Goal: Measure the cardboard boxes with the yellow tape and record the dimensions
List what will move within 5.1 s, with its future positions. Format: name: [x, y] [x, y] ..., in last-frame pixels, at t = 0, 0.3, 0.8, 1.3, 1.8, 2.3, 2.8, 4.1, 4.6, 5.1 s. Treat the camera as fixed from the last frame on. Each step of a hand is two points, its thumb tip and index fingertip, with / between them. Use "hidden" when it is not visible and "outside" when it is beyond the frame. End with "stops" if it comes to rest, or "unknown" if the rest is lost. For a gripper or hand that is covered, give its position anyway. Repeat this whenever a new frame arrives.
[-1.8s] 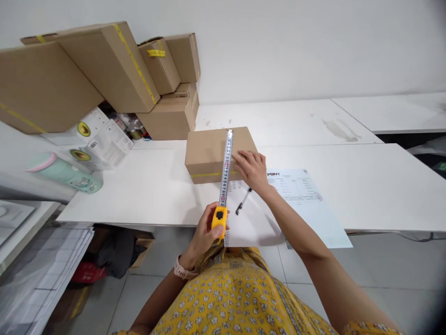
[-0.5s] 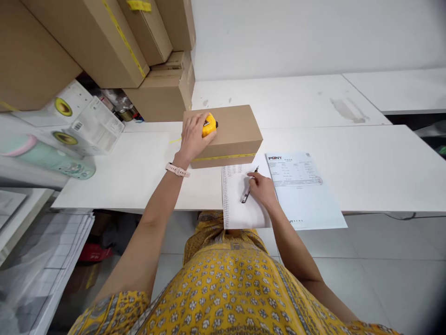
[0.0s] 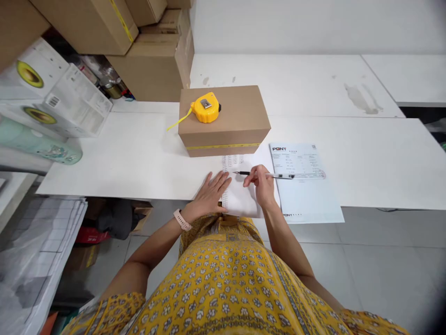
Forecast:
black and clear pen: [265, 174] [250, 172] [252, 172] [251, 171] [251, 171] [251, 172] [252, 171] [253, 162] stops
left hand: [228, 209]/[232, 181] [216, 198]/[232, 180] stops
right hand: [258, 164]/[249, 173] [233, 163]/[234, 165] [234, 167]/[239, 172] [233, 166]/[238, 172] [234, 167]/[240, 172] [234, 167]/[240, 172] [235, 167]/[240, 171] [235, 163]/[240, 167] stops

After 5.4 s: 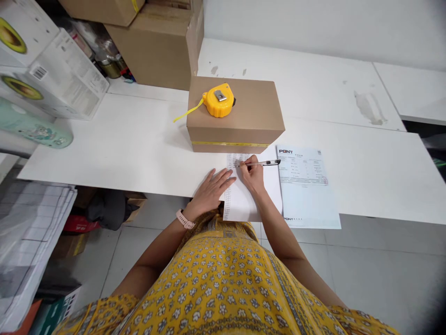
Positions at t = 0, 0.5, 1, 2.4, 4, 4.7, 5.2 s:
yellow tape measure: [220, 100] [220, 100] [220, 100] [220, 100] [169, 93] stops
black and clear pen: [260, 164] [261, 163] [260, 163] [253, 176] stops
left hand: [215, 195]/[234, 180] [216, 194]/[234, 180] [215, 194]/[234, 180] [229, 113]/[216, 80] [170, 75]/[174, 85] [166, 76]/[171, 85] [166, 79]/[174, 86]
right hand: [240, 162]/[246, 167] [241, 163]/[247, 167] [242, 163]/[247, 167] [266, 169]/[261, 160] [276, 96]/[276, 109] [276, 96]/[273, 111] unknown

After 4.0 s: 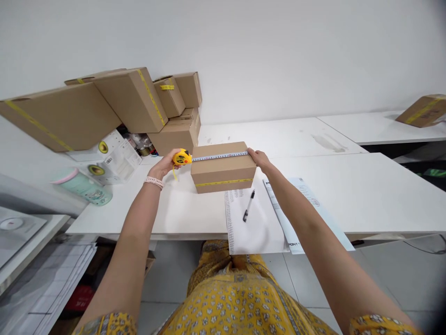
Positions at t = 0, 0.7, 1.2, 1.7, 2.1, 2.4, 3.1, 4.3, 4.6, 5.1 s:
yellow tape measure: [181, 158] [179, 158] [181, 158] [180, 159] [179, 159] [178, 159] [196, 192] [225, 193] [217, 193] [186, 175]
left hand: [182, 150]/[184, 154] [180, 151]/[183, 154] [180, 152]/[185, 154] [179, 152]/[185, 153] [178, 152]/[184, 154] [177, 152]/[182, 154] [198, 194]/[206, 186] [223, 182]/[228, 185] [217, 188]/[216, 183] [189, 170]/[186, 168]

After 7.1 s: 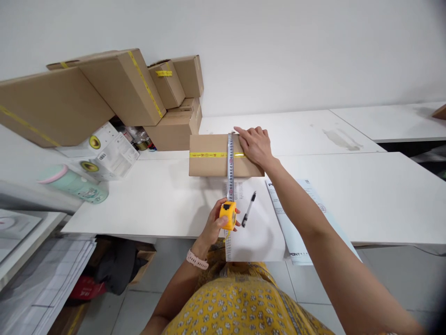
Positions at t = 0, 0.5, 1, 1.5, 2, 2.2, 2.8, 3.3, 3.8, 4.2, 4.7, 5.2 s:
yellow tape measure: [227, 215] [218, 234] [231, 248] [203, 189] [206, 158] stops
small cardboard box with yellow tape stripe: [226, 155] [222, 165] stops
black and clear pen: [249, 208] [249, 208] [249, 208] [249, 209] [255, 213] [257, 215] [274, 212] [255, 200] stops
left hand: [229, 217]/[228, 201] [219, 239]/[220, 217] [238, 264]/[231, 225] [213, 201]/[195, 177] [211, 171]/[207, 159] [225, 223]/[230, 208] [220, 235]/[235, 218] stops
right hand: [240, 137]/[234, 130] [234, 177]/[233, 168] [263, 180]/[254, 185] [244, 201]/[250, 199] [259, 208]/[254, 204] [266, 213]/[258, 209] [256, 203]/[261, 207] [237, 195]/[242, 198] [236, 196]/[244, 202] stops

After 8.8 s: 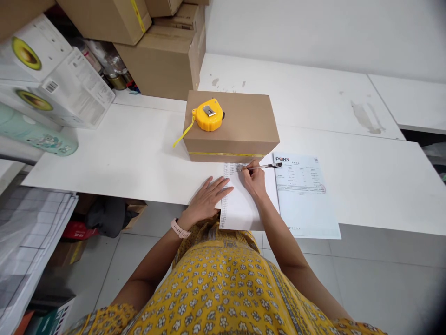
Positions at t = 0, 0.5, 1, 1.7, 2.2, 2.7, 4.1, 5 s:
yellow tape measure: [209, 114] [209, 114] [209, 114] [209, 114] [210, 115] [235, 193] [172, 105] [159, 112]
black and clear pen: [261, 167] [262, 166] [262, 166] [262, 189] [265, 193] stops
right hand: [244, 168]/[247, 170] [245, 168]/[247, 170] [245, 169]/[248, 171] [268, 182]/[258, 172] [267, 181]/[260, 170] [260, 184]/[241, 181] [272, 106]/[274, 112] [266, 109]/[264, 112]

